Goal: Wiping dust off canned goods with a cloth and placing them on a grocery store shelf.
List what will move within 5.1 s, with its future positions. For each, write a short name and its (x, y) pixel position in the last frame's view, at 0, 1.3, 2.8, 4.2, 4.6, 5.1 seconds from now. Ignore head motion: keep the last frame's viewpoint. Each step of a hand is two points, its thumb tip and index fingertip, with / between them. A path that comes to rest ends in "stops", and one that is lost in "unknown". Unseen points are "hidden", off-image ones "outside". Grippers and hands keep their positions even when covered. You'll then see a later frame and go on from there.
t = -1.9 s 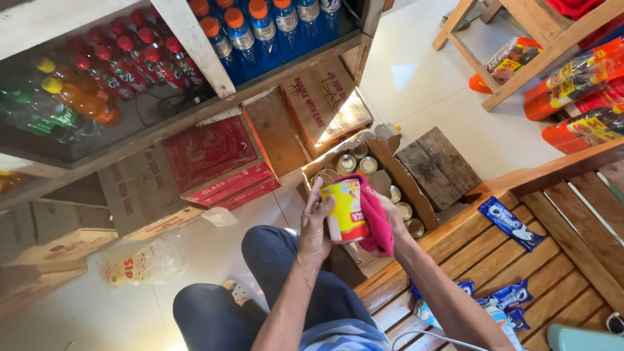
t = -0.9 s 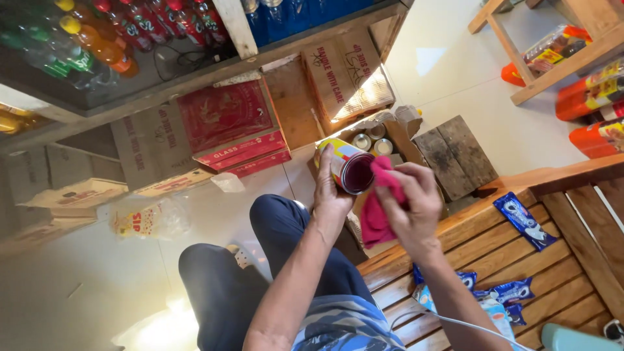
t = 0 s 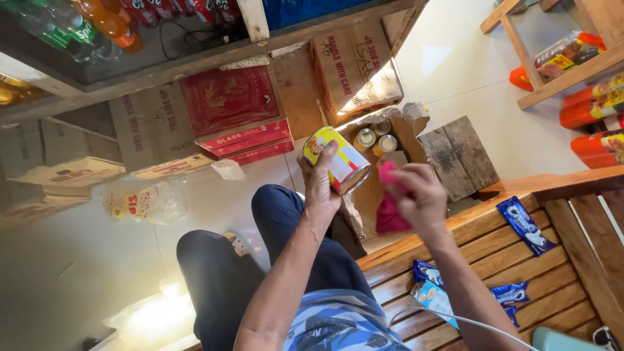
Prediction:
pink-red cloth: (392, 203) (376, 199) (353, 211) (369, 215) (399, 218) (385, 155)
yellow and red Alaska milk can: (336, 160) (353, 163) (336, 161) (351, 161) (344, 203) (334, 178)
left hand: (333, 142)/(307, 151) (334, 150)/(337, 143) (325, 145)/(314, 154) (324, 163)/(313, 125) (344, 238)/(351, 190) (349, 216)/(334, 162)
right hand: (389, 186)/(386, 177) (372, 172)/(373, 147) (355, 194)/(353, 187) (369, 177)/(363, 137) (365, 225)/(348, 175) (406, 122)/(389, 104)

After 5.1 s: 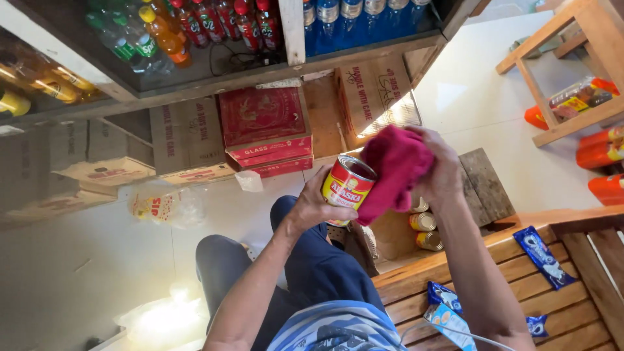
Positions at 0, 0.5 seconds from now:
pink-red cloth: (394, 170) (383, 189)
right hand: (414, 141)/(400, 126) (375, 170)/(371, 165)

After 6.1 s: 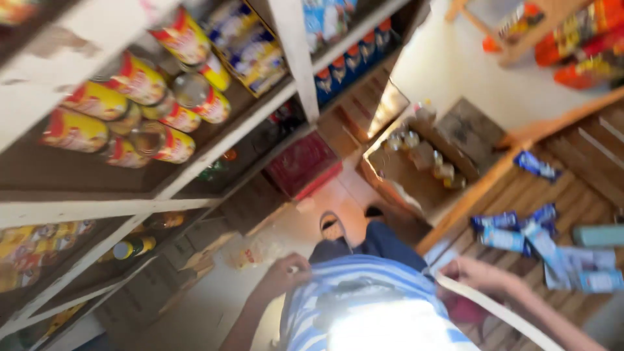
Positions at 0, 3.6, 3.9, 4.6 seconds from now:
pink-red cloth: (466, 308) (436, 211) (443, 207) (476, 233)
yellow and red Alaska milk can: (454, 181) (435, 185) (443, 173) (470, 199)
right hand: (442, 296)/(449, 296) (429, 197)/(440, 192) (431, 195)/(442, 186) (463, 214)/(464, 199)

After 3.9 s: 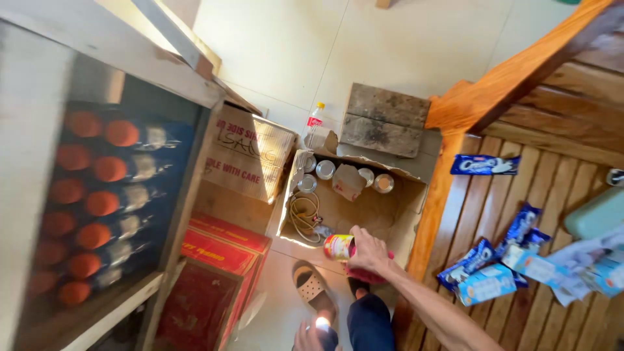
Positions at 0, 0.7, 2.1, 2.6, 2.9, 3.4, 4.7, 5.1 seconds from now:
pink-red cloth: (369, 271) outside outside outside outside outside outside outside
yellow and red Alaska milk can: (340, 248) outside outside outside outside outside outside outside
left hand: (344, 344)/(318, 312) outside outside outside outside outside outside outside
right hand: (346, 264)/(354, 237) outside outside outside outside outside outside outside

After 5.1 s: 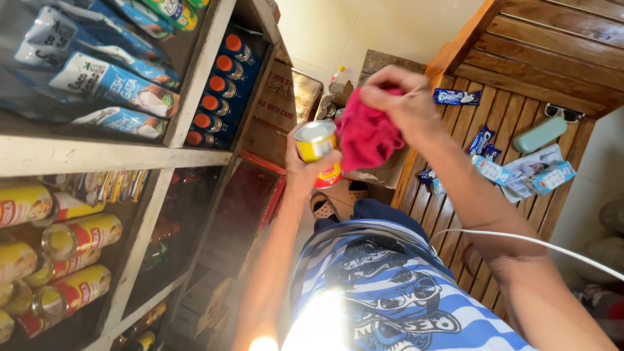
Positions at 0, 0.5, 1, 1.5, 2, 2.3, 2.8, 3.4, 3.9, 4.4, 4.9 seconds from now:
pink-red cloth: (367, 132) (318, 137) (332, 139) (319, 134) (338, 132) (294, 146) (296, 162) (280, 172) (286, 186) (292, 176) (304, 188)
yellow and red Alaska milk can: (319, 153) (307, 156) (297, 144) (292, 145) (285, 148) (282, 156) (278, 165) (270, 171) (260, 183) (217, 234) (156, 269)
left hand: (333, 158)/(307, 121) (297, 130)/(302, 130) (282, 126)/(297, 131) (278, 126)/(290, 131) (266, 131)/(278, 134) (241, 141)/(274, 123) (248, 151)/(252, 139) (309, 171)/(255, 146) (300, 179)/(237, 161) (216, 225)/(194, 222) (177, 275)/(137, 277)
right hand: (362, 97)/(365, 90) (307, 152)/(303, 120) (329, 135)/(330, 124) (319, 145)/(323, 140) (336, 127)/(338, 121) (302, 172)/(285, 137) (283, 165)/(272, 146) (278, 186)/(266, 174) (281, 206)/(272, 196) (277, 179)/(272, 165) (288, 187)/(284, 176)

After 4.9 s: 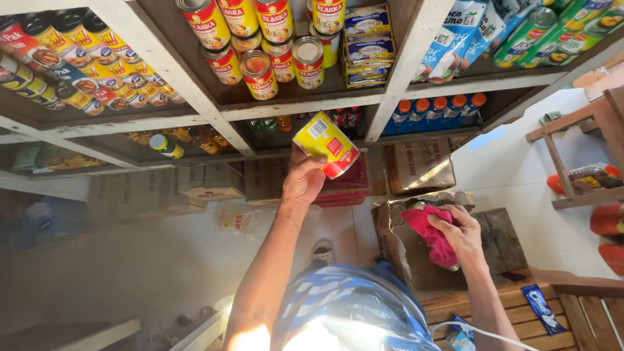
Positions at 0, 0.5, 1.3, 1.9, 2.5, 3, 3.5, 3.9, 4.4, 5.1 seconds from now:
pink-red cloth: (432, 232) (409, 222) (445, 232) (459, 206) (448, 195) (454, 209) (439, 209) (435, 225) (425, 225) (429, 215)
yellow and red Alaska milk can: (326, 145) (337, 159) (399, 179) (397, 174) (390, 180) (378, 180) (395, 195) (376, 198) (388, 199) (384, 208)
left hand: (328, 162)/(312, 134) (334, 163)/(338, 151) (406, 193)/(387, 170) (400, 176)/(389, 163) (395, 175)/(389, 171) (382, 170)/(377, 171) (380, 170)/(392, 174) (360, 176)/(373, 178) (385, 177)/(385, 179) (389, 195)/(382, 191)
right hand: (426, 218)/(431, 211) (401, 210)/(410, 194) (450, 196)/(452, 191) (442, 198)/(450, 183) (438, 196)/(442, 179) (446, 195)/(452, 186) (425, 202)/(428, 179) (420, 218)/(421, 208) (411, 209)/(418, 178) (423, 195)/(430, 173)

